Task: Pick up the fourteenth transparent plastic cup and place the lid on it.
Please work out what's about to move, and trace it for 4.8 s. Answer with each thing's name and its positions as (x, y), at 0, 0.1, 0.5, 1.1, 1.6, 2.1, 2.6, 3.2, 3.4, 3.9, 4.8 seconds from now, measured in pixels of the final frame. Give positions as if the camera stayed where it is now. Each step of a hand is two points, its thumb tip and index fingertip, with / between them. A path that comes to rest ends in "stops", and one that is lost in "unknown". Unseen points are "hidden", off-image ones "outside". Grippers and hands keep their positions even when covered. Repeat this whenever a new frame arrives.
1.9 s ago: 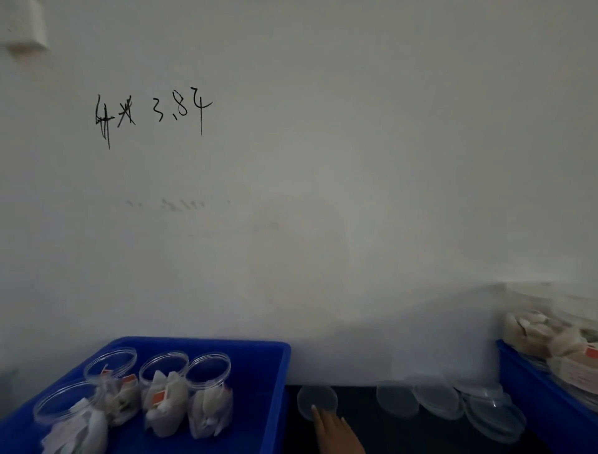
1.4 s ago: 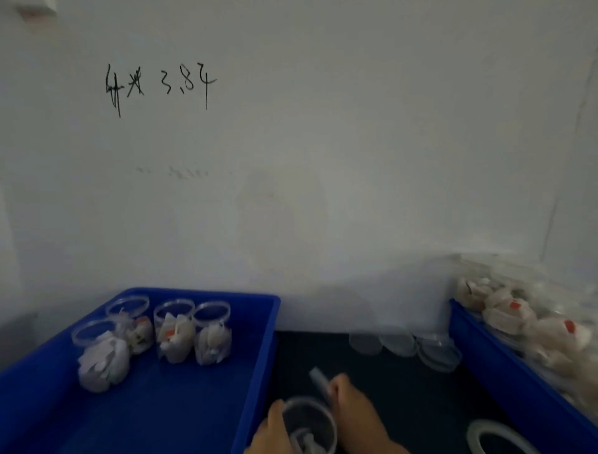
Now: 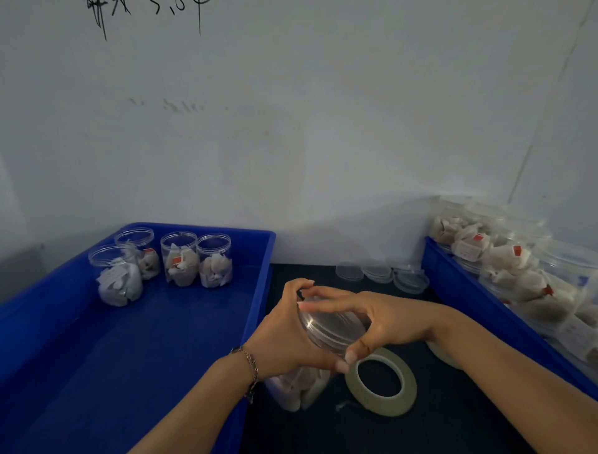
clear plastic cup with white sachets: (311, 360) (311, 370) (313, 371) (314, 359) (317, 340) (320, 361) (328, 365) (325, 364) (323, 367) (319, 356) (319, 361)
round clear plastic lid: (333, 324) (333, 328) (334, 328) (335, 329) (334, 315) (337, 328) (349, 322) (346, 325) (345, 330) (336, 327) (338, 329)
left hand: (346, 369)/(322, 277) (342, 367)/(314, 267) (347, 365)/(308, 272) (349, 383)/(319, 273) (349, 368)/(317, 266) (357, 385)/(312, 273) (350, 372)/(318, 269) (342, 372)/(306, 267) (350, 382)/(314, 270) (357, 379)/(312, 264) (353, 383)/(308, 267)
right hand: (339, 361)/(295, 305) (344, 361)/(295, 309) (324, 356)/(298, 306) (317, 324)/(316, 298) (318, 307)/(318, 278) (317, 329)/(321, 295) (374, 358)/(315, 305) (366, 364)/(309, 306) (337, 355)/(321, 312) (317, 336)/(314, 296) (327, 342)/(311, 300)

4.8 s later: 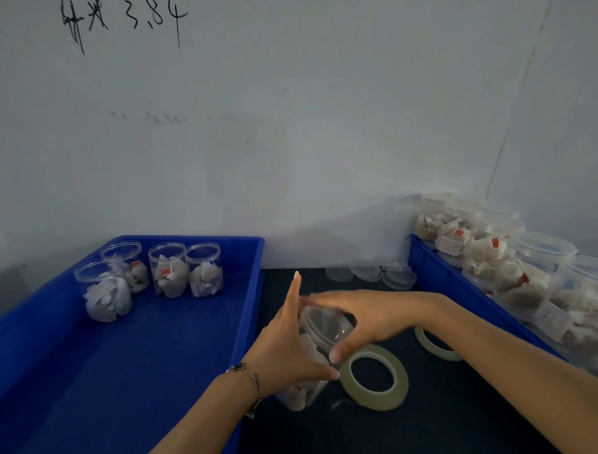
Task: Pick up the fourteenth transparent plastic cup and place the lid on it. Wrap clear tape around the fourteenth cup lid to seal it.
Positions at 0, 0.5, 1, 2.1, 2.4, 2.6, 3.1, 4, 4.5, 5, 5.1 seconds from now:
round clear plastic lid: (328, 329) (319, 335) (307, 330) stops
yellowish roll of clear tape: (374, 376) (374, 376) (371, 374) (355, 381) (374, 368) (379, 345) (371, 333) (367, 349) (366, 351) (364, 353) (362, 355)
left hand: (345, 380)/(296, 271) (341, 382)/(304, 280) (324, 366)/(288, 298) (325, 374)/(318, 370) (295, 360)/(288, 357) (299, 363)/(287, 355) (295, 370)/(284, 361) (298, 369)/(285, 360) (299, 369)/(291, 362) (294, 375)/(288, 370) (293, 376)/(288, 371)
right hand: (318, 342)/(301, 302) (300, 354)/(293, 305) (367, 410)/(362, 376) (334, 404)/(342, 343) (353, 374)/(355, 319) (359, 365)/(367, 303) (348, 347)/(370, 300) (351, 358)/(364, 317) (353, 358)/(364, 321) (348, 360)/(360, 324) (347, 361)/(359, 325)

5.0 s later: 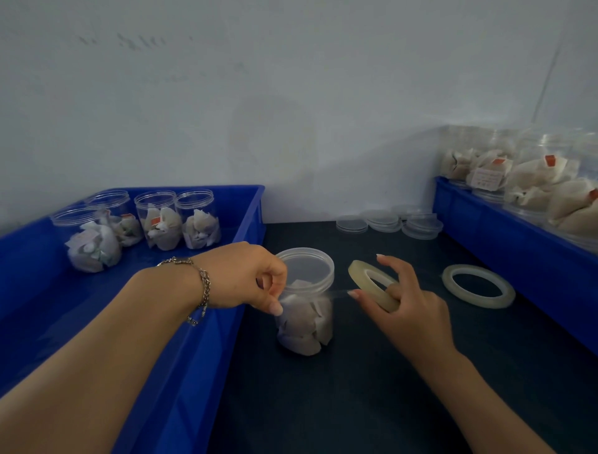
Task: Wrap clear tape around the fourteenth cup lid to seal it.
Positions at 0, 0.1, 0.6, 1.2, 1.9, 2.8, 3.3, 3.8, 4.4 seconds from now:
yellowish roll of clear tape: (377, 286) (375, 287) (369, 290) (366, 298) (376, 283) (381, 286) (377, 284) (376, 286) (374, 288)
left hand: (286, 310)/(278, 303) (285, 311)/(277, 304) (279, 315)/(269, 307) (273, 315)/(260, 310) (291, 298)/(272, 293) (296, 289)/(274, 281) (296, 288)/(271, 277) (285, 278)/(276, 274) (290, 274)/(268, 263)
right hand: (356, 291)/(373, 256) (354, 292)/(371, 256) (348, 297)/(364, 260) (350, 304)/(345, 272) (354, 282)/(372, 267) (360, 289)/(372, 271) (365, 290)/(370, 254) stops

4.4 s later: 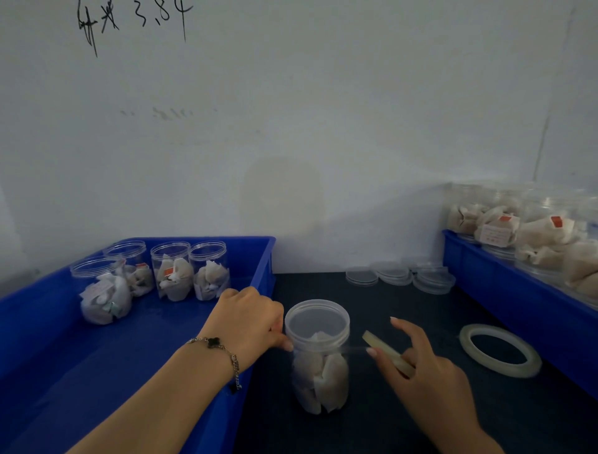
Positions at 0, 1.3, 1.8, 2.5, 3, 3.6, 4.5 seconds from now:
clear plastic cup with white sachets: (319, 358) (319, 358) (319, 358) (321, 375) (335, 410) (332, 418) (320, 419)
round clear plastic lid: (318, 322) (318, 322) (318, 322) (322, 320) (334, 341) (330, 349) (329, 352)
yellowish roll of clear tape: (389, 355) (387, 358) (388, 358) (397, 346) (396, 353) (387, 369) (387, 364)
left hand: (301, 336)/(278, 323) (296, 320)/(288, 317) (277, 304)/(292, 284) (348, 354)/(305, 288) (348, 371)/(342, 326) (356, 396)/(347, 326) (340, 377)/(361, 334)
right hand: (379, 362)/(386, 313) (379, 363)/(383, 316) (378, 362)/(383, 316) (383, 354)/(392, 309) (383, 357)/(387, 320) (361, 372)/(354, 343) (376, 383)/(374, 333)

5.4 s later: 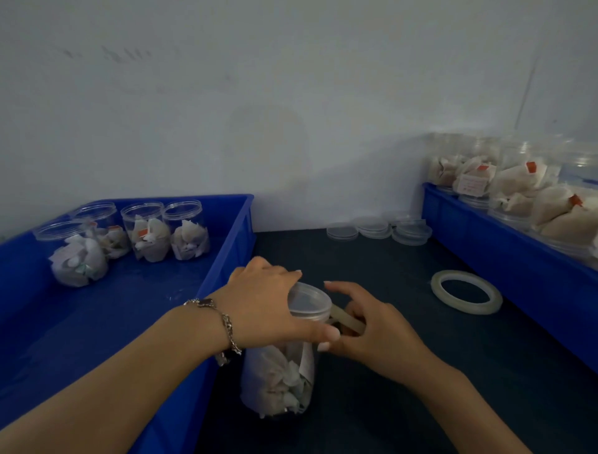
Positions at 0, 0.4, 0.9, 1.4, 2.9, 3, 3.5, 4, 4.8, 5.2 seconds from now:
clear plastic cup with white sachets: (282, 358) (269, 354) (272, 359) (300, 371) (298, 379) (297, 380) (281, 374) (275, 373) (284, 356) (285, 359)
round clear plastic lid: (301, 301) (275, 296) (287, 306) (297, 308) (298, 315) (300, 317) (284, 308) (295, 306) (293, 298) (304, 308)
yellowish roll of clear tape: (346, 319) (335, 327) (344, 314) (357, 313) (345, 291) (347, 291) (333, 313) (339, 313) (344, 307) (345, 312)
left hand: (335, 338)/(305, 269) (303, 331)/(294, 272) (301, 343)/(312, 276) (283, 353)/(348, 298) (319, 337)/(349, 306) (319, 339)/(352, 306) (292, 327)/(328, 302) (336, 332)/(324, 317) (333, 334)/(301, 294) (329, 341)/(326, 277)
right hand: (315, 349)/(316, 282) (318, 357)/(316, 289) (330, 323)/(324, 281) (337, 326)/(331, 289) (347, 311)/(351, 297) (346, 312)/(350, 302) (324, 320)/(309, 278) (319, 318)/(307, 275) (333, 318)/(325, 274) (328, 329)/(321, 287)

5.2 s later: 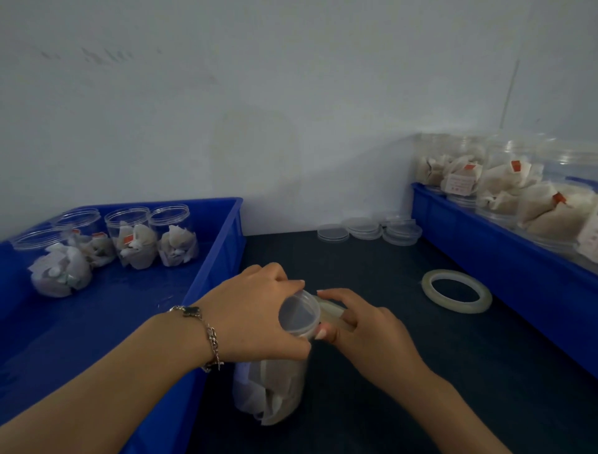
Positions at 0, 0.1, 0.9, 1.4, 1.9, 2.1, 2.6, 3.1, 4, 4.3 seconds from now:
clear plastic cup with white sachets: (274, 366) (273, 365) (267, 365) (273, 366) (279, 372) (281, 368) (272, 374) (271, 389) (274, 382) (273, 373)
round clear plastic lid: (292, 313) (292, 311) (288, 313) (288, 313) (287, 321) (287, 316) (281, 319) (279, 322) (284, 317) (285, 312)
yellowish roll of clear tape: (335, 315) (332, 321) (324, 325) (361, 299) (341, 308) (346, 303) (350, 307) (344, 323) (342, 309) (351, 301)
left hand: (318, 346)/(315, 280) (323, 345)/(312, 279) (314, 334)/(314, 279) (320, 343)/(309, 291) (308, 362)/(319, 300) (323, 352)/(315, 279) (307, 365)/(323, 308) (299, 360)/(324, 323) (329, 329)/(317, 303) (333, 326)/(309, 307)
right hand: (316, 334)/(310, 290) (315, 333)/(307, 297) (315, 341)/(290, 316) (315, 329)/(306, 328) (300, 339)/(301, 311) (310, 328)/(308, 298) (309, 348)/(308, 315) (311, 331)/(309, 315) (317, 325)/(322, 350) (322, 323)/(328, 342)

